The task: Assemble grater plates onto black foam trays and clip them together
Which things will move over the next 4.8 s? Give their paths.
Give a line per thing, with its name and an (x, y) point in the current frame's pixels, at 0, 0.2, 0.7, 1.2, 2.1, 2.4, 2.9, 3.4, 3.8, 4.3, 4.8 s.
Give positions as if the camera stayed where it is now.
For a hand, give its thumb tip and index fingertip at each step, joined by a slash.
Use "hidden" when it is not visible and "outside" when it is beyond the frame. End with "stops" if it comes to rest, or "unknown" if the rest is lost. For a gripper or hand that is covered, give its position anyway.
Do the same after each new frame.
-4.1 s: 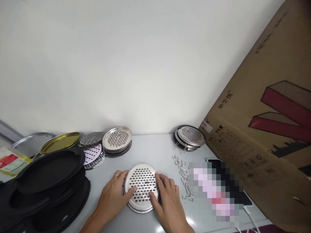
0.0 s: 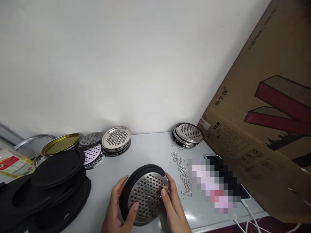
black foam tray: (138, 188) (142, 191) (140, 200) (143, 198) stops
metal wire hook clip: hidden hidden hidden hidden hidden hidden (183, 194) (155, 205) (150, 207) (150, 205) (153, 205)
small metal ring clip: hidden hidden hidden hidden hidden hidden (168, 164) (149, 201) (147, 204) stops
left hand: (132, 197)/(125, 177) (129, 204)/(140, 201) (134, 228)/(141, 211) (130, 205)/(134, 180) (169, 165)/(172, 163) (179, 164)/(179, 157) (165, 162)/(166, 166) (146, 196)/(149, 196) (144, 198)/(147, 202) (145, 200)/(146, 207) (147, 210)/(153, 210)
right hand: (166, 185)/(166, 173) (174, 185)/(165, 174) (153, 205)/(151, 183) (178, 195)/(177, 184) (179, 198)/(178, 203) (180, 198)/(179, 203) (186, 193)/(186, 203) (158, 199)/(158, 206) (146, 209)/(145, 208) (147, 208)/(145, 210) (149, 206)/(148, 209)

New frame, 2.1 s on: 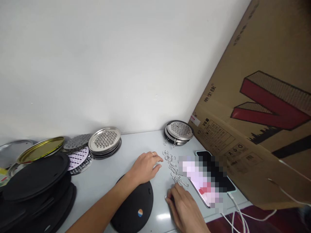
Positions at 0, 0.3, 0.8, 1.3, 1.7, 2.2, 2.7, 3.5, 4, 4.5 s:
metal wire hook clip: hidden hidden (172, 193) (141, 210) (137, 211) (137, 210) (140, 210) (143, 218) (145, 229) (140, 228)
small metal ring clip: hidden hidden (157, 165) (136, 205) (135, 208) (135, 208) (136, 208) (137, 220) outside outside
left hand: (159, 165)/(163, 162) (170, 163)/(170, 156) (154, 163)/(155, 166) (133, 200)/(137, 199) (132, 202)/(134, 206) (132, 205)/(133, 211) (134, 215)/(139, 214) (132, 222)/(134, 229) outside outside
right hand: (169, 197)/(168, 202) (170, 198)/(169, 202) (175, 192)/(175, 202) (144, 203)/(145, 210) (132, 215)/(132, 213) (133, 214)/(132, 215) (135, 211)/(135, 214) (138, 218)/(135, 219) (140, 230)/outside (139, 227)/(138, 228)

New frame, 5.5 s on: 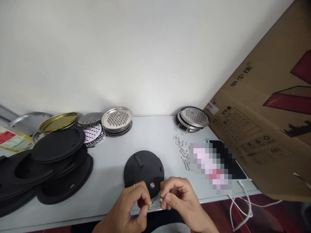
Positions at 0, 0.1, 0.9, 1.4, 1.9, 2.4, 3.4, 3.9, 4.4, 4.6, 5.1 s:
metal wire hook clip: (160, 201) (159, 197) (159, 206) (159, 205) (158, 206) (157, 209) (158, 190) (157, 192) (156, 191) (154, 190) (149, 193)
small metal ring clip: (150, 205) (151, 210) (157, 211) (156, 211) (156, 211) (155, 213) (152, 189) (151, 190) (151, 194) (150, 195) (144, 193)
left hand: (147, 204)/(146, 212) (149, 206)/(148, 214) (157, 210)/(154, 217) (157, 210)/(154, 215) (158, 208)/(153, 216) (157, 206)/(152, 215) (153, 193)/(152, 199) (150, 196)/(151, 197) (144, 195)/(149, 201) (143, 196)/(148, 199) (145, 201)/(144, 192)
right hand: (161, 193)/(160, 198) (158, 193)/(158, 197) (161, 200)/(158, 203) (160, 199)/(158, 201) (161, 200)/(158, 203) (158, 203)/(156, 205) (155, 189)/(152, 193) (155, 191)/(152, 196) (154, 189)/(152, 193) (154, 188)/(151, 192) (148, 192)/(147, 196)

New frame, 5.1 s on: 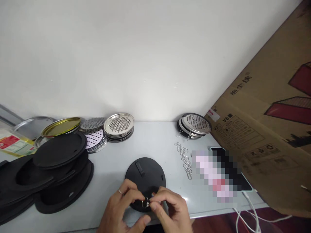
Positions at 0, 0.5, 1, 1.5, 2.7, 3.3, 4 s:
round perforated metal grater plate: hidden hidden hidden (152, 161) (157, 203) (164, 216) (164, 216)
black foam tray: (145, 183) (145, 183) (144, 185) (151, 185) (147, 206) (152, 217) (152, 218)
metal wire hook clip: (151, 203) (144, 200) (132, 166) (137, 167) (146, 182) (156, 197) (156, 203)
left hand: (147, 212)/(146, 202) (137, 200)/(141, 206) (129, 169)/(130, 173) (132, 172)/(136, 168) (143, 189)/(148, 178) (155, 199)/(156, 191) (150, 211)/(153, 200)
right hand: (150, 202)/(149, 206) (145, 201)/(141, 201) (145, 186)/(153, 163) (155, 177)/(158, 166) outside/(157, 202) (153, 208)/(154, 193) (163, 222)/(157, 206)

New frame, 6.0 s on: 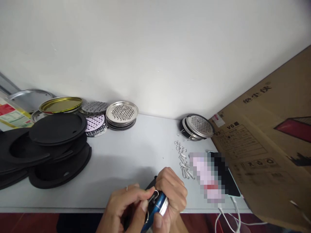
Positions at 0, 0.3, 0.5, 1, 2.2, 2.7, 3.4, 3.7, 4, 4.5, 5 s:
round perforated metal grater plate: (161, 207) (159, 205) (156, 201) (163, 195) (160, 169) (163, 179) (158, 195) (158, 196) (158, 198) (156, 201) (155, 200)
black foam tray: (150, 202) (148, 207) (147, 201) (151, 197) (150, 179) (158, 171) (152, 184) (152, 185) (152, 187) (149, 189) (148, 188)
metal wire hook clip: hidden hidden (152, 187) (150, 170) hidden hidden (120, 171) (120, 170) (121, 176) (129, 164) (134, 167)
right hand: (156, 209)/(158, 205) (156, 203)/(160, 201) (158, 192)/(160, 191) (174, 166)/(160, 177) (176, 154)/(166, 151) (161, 182)/(170, 174) (152, 208)/(159, 186) (153, 211)/(158, 186) (152, 210)/(158, 187) (150, 219)/(155, 190) (152, 222)/(154, 188)

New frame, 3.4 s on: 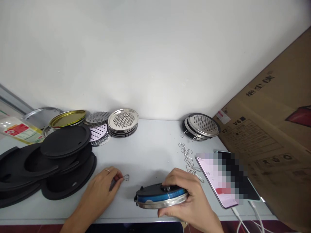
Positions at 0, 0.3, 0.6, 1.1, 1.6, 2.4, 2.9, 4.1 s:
round perforated metal grater plate: (162, 201) (162, 202) (162, 205) (159, 207) (158, 206) (156, 221) (158, 224) (157, 216)
black foam tray: (155, 190) (155, 191) (155, 193) (152, 195) (151, 194) (153, 200) (153, 203) (153, 200)
metal wire hook clip: (125, 178) (125, 177) (126, 183) (132, 170) (137, 174) (154, 198) (157, 202) (155, 196)
left hand: (121, 177)/(121, 180) (123, 177)/(124, 176) (123, 180)/(123, 184) (131, 172)/(134, 169) (136, 171)/(136, 177) (149, 196)/(152, 198) (149, 201)/(158, 199) (143, 194)/(157, 189)
right hand: (156, 216)/(162, 191) (156, 219)/(162, 192) (155, 217)/(161, 193) (153, 227)/(158, 196) (155, 231)/(158, 194) (146, 230)/(149, 201) (145, 224)/(154, 207) (144, 219)/(160, 209)

